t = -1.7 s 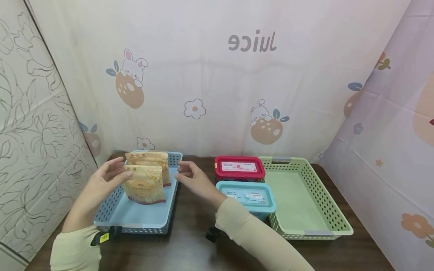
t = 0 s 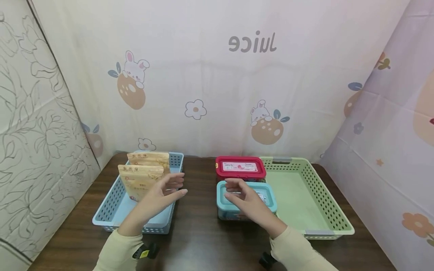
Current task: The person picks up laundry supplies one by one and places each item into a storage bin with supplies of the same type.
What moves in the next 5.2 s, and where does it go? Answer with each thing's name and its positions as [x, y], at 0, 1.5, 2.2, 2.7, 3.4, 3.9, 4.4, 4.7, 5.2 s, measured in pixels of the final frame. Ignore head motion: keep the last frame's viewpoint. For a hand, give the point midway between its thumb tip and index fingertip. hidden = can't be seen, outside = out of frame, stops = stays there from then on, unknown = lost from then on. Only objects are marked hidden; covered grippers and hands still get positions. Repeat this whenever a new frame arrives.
light blue laundry pod box: [246, 201] [246, 201] [246, 201] [246, 201] [246, 201] [246, 200] [244, 201] [241, 200] [234, 201]
left hand: [191, 183] [227, 191] [228, 187] [227, 188] [228, 190] [227, 191] [225, 191] [222, 191] [214, 191]
right hand: [232, 189] [266, 189] [276, 189] [278, 190] [278, 192] [278, 192] [275, 192] [271, 192] [264, 193]

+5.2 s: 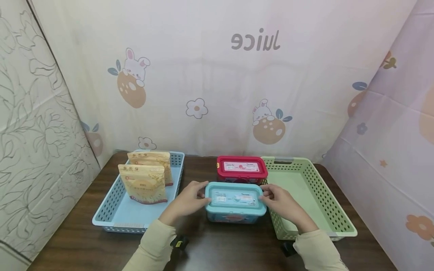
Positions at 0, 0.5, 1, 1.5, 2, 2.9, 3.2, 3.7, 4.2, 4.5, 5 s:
light blue laundry pod box: [235, 202] [229, 202] [227, 203] [227, 202] [227, 203] [227, 203] [227, 203] [227, 202] [230, 197] [230, 192] [234, 184]
left hand: [216, 191] [209, 192] [207, 192] [207, 192] [208, 196] [206, 195] [206, 195] [206, 193] [206, 186] [206, 181] [207, 173]
right hand: [266, 194] [260, 195] [259, 195] [260, 196] [259, 199] [258, 198] [259, 198] [261, 197] [265, 191] [267, 186] [272, 178]

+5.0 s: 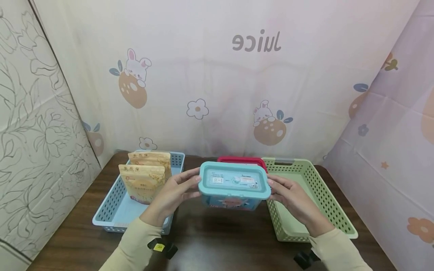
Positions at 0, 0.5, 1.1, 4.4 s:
light blue laundry pod box: [234, 185] [240, 183] [256, 182] [307, 177]
left hand: [207, 174] [214, 173] [230, 171] [288, 167]
right hand: [273, 179] [279, 176] [293, 177] [343, 173]

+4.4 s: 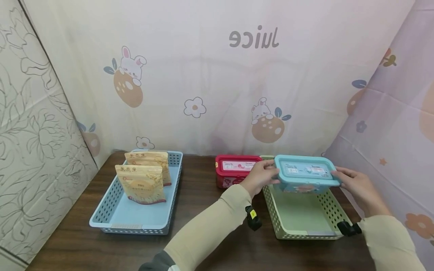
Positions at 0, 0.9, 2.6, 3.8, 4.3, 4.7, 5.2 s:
light blue laundry pod box: [305, 175] [300, 174] [295, 178] stops
left hand: [286, 165] [282, 166] [286, 176] [287, 172] [280, 167] [264, 162] [243, 157]

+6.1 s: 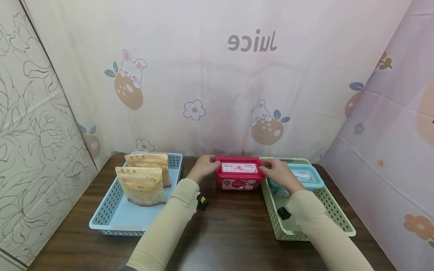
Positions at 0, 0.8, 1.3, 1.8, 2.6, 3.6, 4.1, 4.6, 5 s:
red laundry pod box: [240, 174] [240, 174] [239, 175] [237, 177] [232, 182] [227, 191] [226, 196] [226, 200] [226, 201]
left hand: [224, 160] [225, 163] [224, 164] [222, 168] [218, 175] [210, 183] [209, 188] [208, 192] [208, 195]
right hand: [268, 165] [266, 168] [266, 170] [265, 171] [261, 176] [258, 185] [257, 190] [258, 194] [258, 196]

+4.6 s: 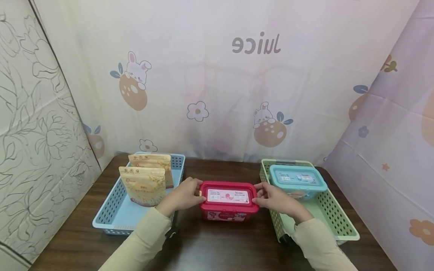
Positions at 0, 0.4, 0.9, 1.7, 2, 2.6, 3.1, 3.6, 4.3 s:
left hand: [210, 193] [210, 196] [210, 194] [209, 196] [210, 195] [209, 194] [209, 194] [209, 188] [207, 184]

